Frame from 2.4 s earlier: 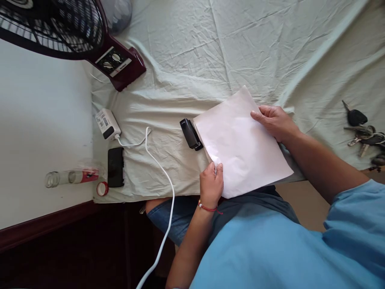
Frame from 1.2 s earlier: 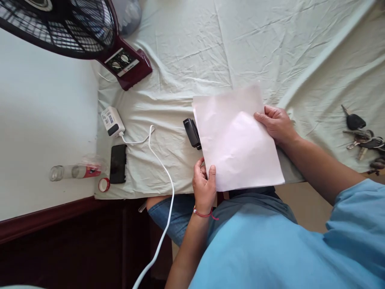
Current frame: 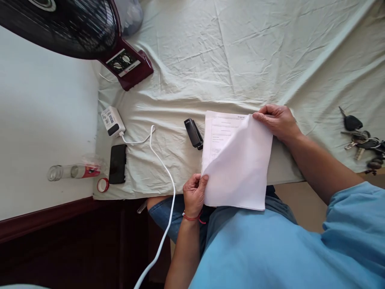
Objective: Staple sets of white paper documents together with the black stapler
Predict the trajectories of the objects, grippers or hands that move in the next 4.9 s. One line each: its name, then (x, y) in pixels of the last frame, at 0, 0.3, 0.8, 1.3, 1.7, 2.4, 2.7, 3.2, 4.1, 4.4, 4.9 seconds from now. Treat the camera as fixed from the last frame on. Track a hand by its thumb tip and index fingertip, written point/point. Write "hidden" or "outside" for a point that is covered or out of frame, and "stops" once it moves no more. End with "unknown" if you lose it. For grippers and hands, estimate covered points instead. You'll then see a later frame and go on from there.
stack of white paper documents: (236, 161) (233, 161) (236, 162) (236, 164) (229, 157) (229, 159) (228, 160) (228, 160) (225, 158) stops
left hand: (207, 175)/(207, 181) (205, 174)/(204, 180) (206, 169)/(208, 178) (208, 173)/(206, 181) (202, 172)/(202, 179) (203, 171)/(202, 179) (203, 171)/(202, 177) (201, 170)/(201, 178) (198, 169)/(198, 174) (199, 169)/(198, 173) (202, 167)/(201, 166)

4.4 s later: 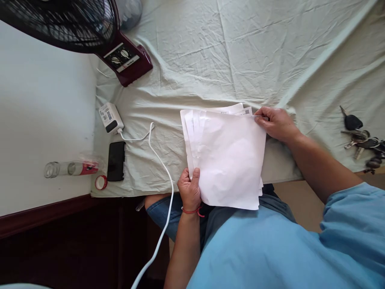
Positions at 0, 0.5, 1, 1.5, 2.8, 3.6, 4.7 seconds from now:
stack of white paper documents: (226, 157) (225, 155) (228, 155) (231, 153) (223, 141) (233, 144) (241, 149)
left hand: (199, 167)/(198, 171) (202, 165)/(201, 164) (207, 167)/(206, 165) (208, 166)/(209, 167) (198, 159)/(204, 158) (202, 146)/(205, 151) (194, 145)/(199, 159)
right hand: (253, 119)/(256, 122) (254, 116)/(255, 119) (252, 114)/(256, 117) (252, 113)/(255, 114) (250, 116)/(248, 124) (246, 128)/(250, 127) (249, 116)/(253, 119)

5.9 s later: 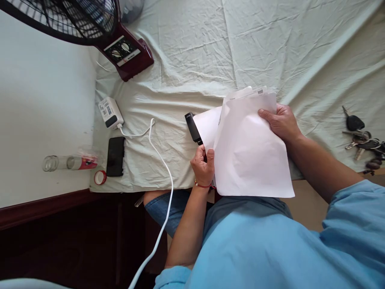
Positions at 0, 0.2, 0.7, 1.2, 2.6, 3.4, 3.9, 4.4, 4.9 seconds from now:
stack of white paper documents: (248, 144) (244, 144) (237, 142) (239, 141) (241, 145) (241, 144) (245, 146) (240, 144) (236, 143)
left hand: (210, 147)/(210, 150) (212, 148)/(211, 153) (201, 145)/(203, 157) (202, 145)/(204, 158) (202, 145)/(204, 159) (207, 145)/(209, 157) (222, 151)/(215, 154) (211, 147)/(212, 154) (211, 146)/(211, 148)

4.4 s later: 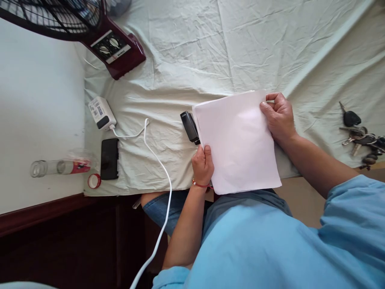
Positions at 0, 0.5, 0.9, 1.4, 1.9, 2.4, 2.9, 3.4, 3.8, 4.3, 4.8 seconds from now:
stack of white paper documents: (238, 143) (233, 141) (231, 141) (231, 142) (234, 143) (243, 159) (250, 166) (252, 169) (248, 163) stops
left hand: (209, 146)/(209, 154) (208, 146)/(208, 147) (202, 147)/(205, 156) (206, 146)/(209, 146) (211, 152)/(213, 146) (199, 141)/(192, 129) (202, 143)/(206, 139) (207, 146)/(206, 143) (209, 150)/(206, 146) (216, 151)/(203, 134) (212, 153)/(207, 143)
right hand: (256, 102)/(263, 101) (251, 106)/(258, 109) (250, 107)/(256, 109) (251, 105)/(256, 106) (247, 128)/(243, 124) (241, 142)/(240, 141) (239, 134)/(245, 135) (241, 132)/(244, 136) (245, 126)/(246, 129) (243, 137)/(245, 133) (241, 126)/(244, 130)

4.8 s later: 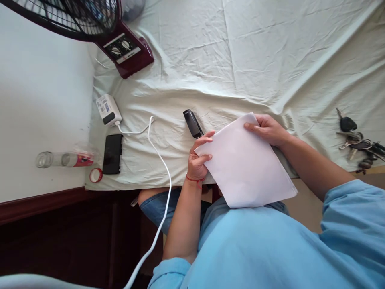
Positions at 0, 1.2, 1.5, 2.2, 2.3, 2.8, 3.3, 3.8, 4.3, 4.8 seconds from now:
left hand: (214, 151)/(209, 141) (203, 139)/(206, 142) (200, 138)/(205, 137) (204, 141)/(199, 137) (202, 142)/(195, 139) (194, 139)/(187, 137) (188, 140)/(194, 138) (186, 144)/(189, 127) (187, 142)/(195, 128) (191, 167)/(192, 158)
right hand: (242, 126)/(245, 131) (241, 124)/(249, 130) (241, 124)/(253, 129) (243, 123)/(241, 112) (244, 122)/(242, 107) (241, 132)/(237, 133) (244, 128)/(239, 129) (244, 128)/(240, 128) (241, 132)/(238, 132) (245, 133)/(240, 134)

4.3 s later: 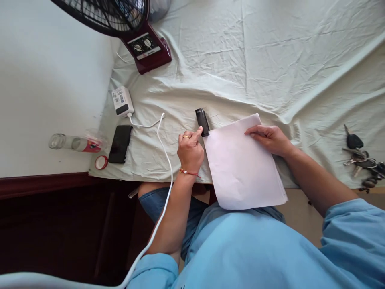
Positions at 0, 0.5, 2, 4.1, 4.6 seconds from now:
stack of white paper documents: (245, 164) (244, 164) (246, 163) (255, 158) (245, 157)
left hand: (194, 140)/(203, 128) (195, 165)/(197, 157) (128, 148)/(98, 138) (199, 158)/(198, 148) (217, 168)/(201, 147)
right hand: (249, 137)/(245, 136) (252, 138)/(247, 139) (254, 136)/(249, 137) (258, 137)/(259, 137) (255, 134)/(251, 135)

